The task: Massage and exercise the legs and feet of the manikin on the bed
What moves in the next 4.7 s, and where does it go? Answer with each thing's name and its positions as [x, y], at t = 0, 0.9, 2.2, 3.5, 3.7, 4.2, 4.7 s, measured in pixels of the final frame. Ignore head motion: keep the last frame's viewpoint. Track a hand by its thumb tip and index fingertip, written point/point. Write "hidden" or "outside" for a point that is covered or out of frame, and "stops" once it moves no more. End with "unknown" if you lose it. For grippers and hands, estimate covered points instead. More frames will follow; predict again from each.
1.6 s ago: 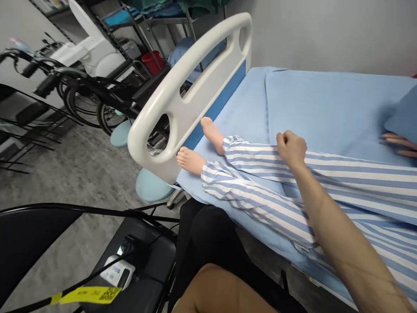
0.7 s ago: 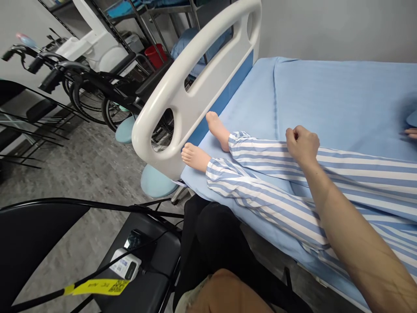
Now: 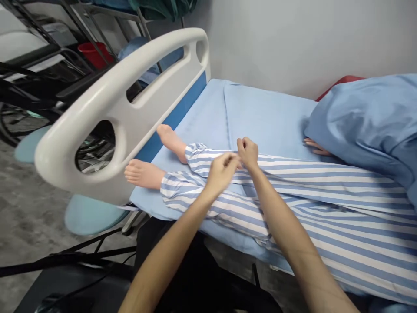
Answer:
left hand: [239, 158]/[242, 163] [231, 146]/[232, 149] [247, 141]/[248, 148] [262, 139]/[261, 146] [262, 140]/[261, 146] [266, 141]/[266, 150] [277, 147]/[276, 154]
right hand: [240, 139]/[242, 149] [242, 129]/[248, 141] [255, 132]/[260, 143] [268, 138]/[267, 149] [276, 136]/[279, 147] [285, 142]/[284, 153] [290, 140]/[288, 152]

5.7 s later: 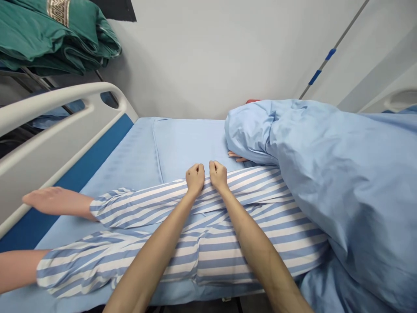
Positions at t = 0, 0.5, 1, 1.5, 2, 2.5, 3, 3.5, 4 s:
left hand: [201, 165]/[203, 174] [208, 166]/[210, 174] [209, 167]/[212, 172] [212, 165]/[213, 172] [218, 165]/[219, 170] [222, 166]/[223, 172] [230, 155]/[234, 165] [229, 166]/[230, 171] [187, 174]/[189, 183]
right hand: [211, 161]/[213, 171] [211, 162]/[212, 172] [221, 160]/[222, 170] [222, 161]/[221, 170] [223, 160]/[225, 169] [231, 160]/[233, 169] [238, 156]/[237, 167] [237, 156]/[235, 164] [244, 161]/[242, 166]

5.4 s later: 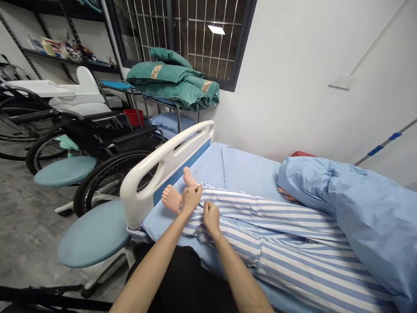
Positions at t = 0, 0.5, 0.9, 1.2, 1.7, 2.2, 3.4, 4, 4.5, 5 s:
left hand: [199, 186]/[198, 195] [205, 205]/[205, 208] unknown
right hand: [207, 200]/[204, 210] [209, 199]/[208, 209] [212, 193]/[212, 205] [208, 205]/[208, 214] [216, 202]/[215, 211] [224, 196]/[226, 208] [230, 203]/[232, 215] [231, 208]/[232, 220] [234, 204]/[232, 214] [236, 206]/[235, 217]

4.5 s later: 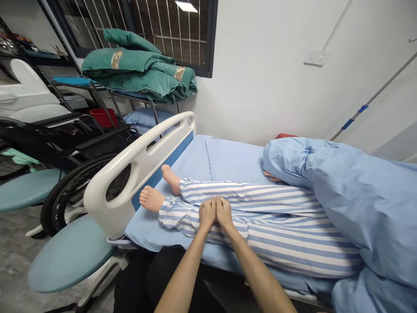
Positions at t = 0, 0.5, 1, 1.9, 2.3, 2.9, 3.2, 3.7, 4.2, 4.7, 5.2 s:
left hand: [213, 197]/[216, 207] [214, 197]/[214, 208] [221, 186]/[220, 200] [226, 199]/[224, 212] [236, 195]/[234, 209] [236, 204]/[234, 215] [240, 203]/[236, 216] [249, 209]/[249, 219] [249, 215]/[249, 223] [261, 216]/[257, 227] [263, 218]/[263, 228]
right hand: [217, 195]/[216, 205] [219, 197]/[219, 208] [225, 197]/[223, 207] [231, 202]/[231, 213] [237, 201]/[236, 211] [251, 200]/[255, 213] [249, 210]/[252, 222] [253, 210]/[252, 221] [268, 211]/[275, 225] [264, 220]/[267, 232] [269, 220]/[268, 232]

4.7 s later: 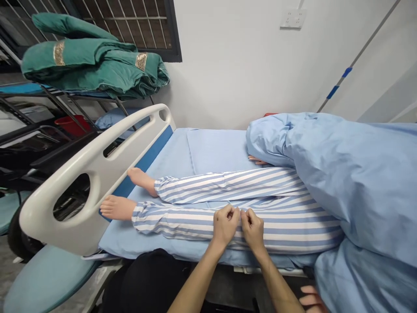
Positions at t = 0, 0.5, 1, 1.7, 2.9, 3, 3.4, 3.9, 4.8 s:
left hand: [237, 209]/[234, 221] [242, 209]/[243, 219] [243, 209]/[241, 221] [260, 211]/[258, 227] [273, 206]/[269, 222] [268, 206]/[268, 221] [268, 208]/[270, 221] [288, 207]/[282, 226] [283, 210]/[284, 224]
right hand: [242, 212]/[246, 224] [247, 211]/[248, 223] [264, 209]/[267, 224] [263, 209]/[265, 222] [277, 208]/[277, 222] [275, 208]/[275, 222] [292, 206]/[293, 223] [286, 210]/[285, 223] [308, 203]/[308, 218]

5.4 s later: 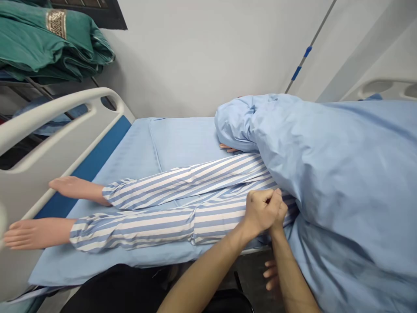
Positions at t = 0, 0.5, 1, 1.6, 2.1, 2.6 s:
left hand: [276, 193]/[272, 212] [265, 200]/[265, 211] [260, 202]/[261, 215] [117, 208]/[117, 219] [114, 211]/[122, 214] [77, 204]/[78, 220]
right hand: [273, 195]/[270, 206] [289, 193]/[283, 206] [274, 191]/[275, 202] [271, 192]/[274, 203] [76, 221]/[92, 233] [108, 209]/[113, 221]

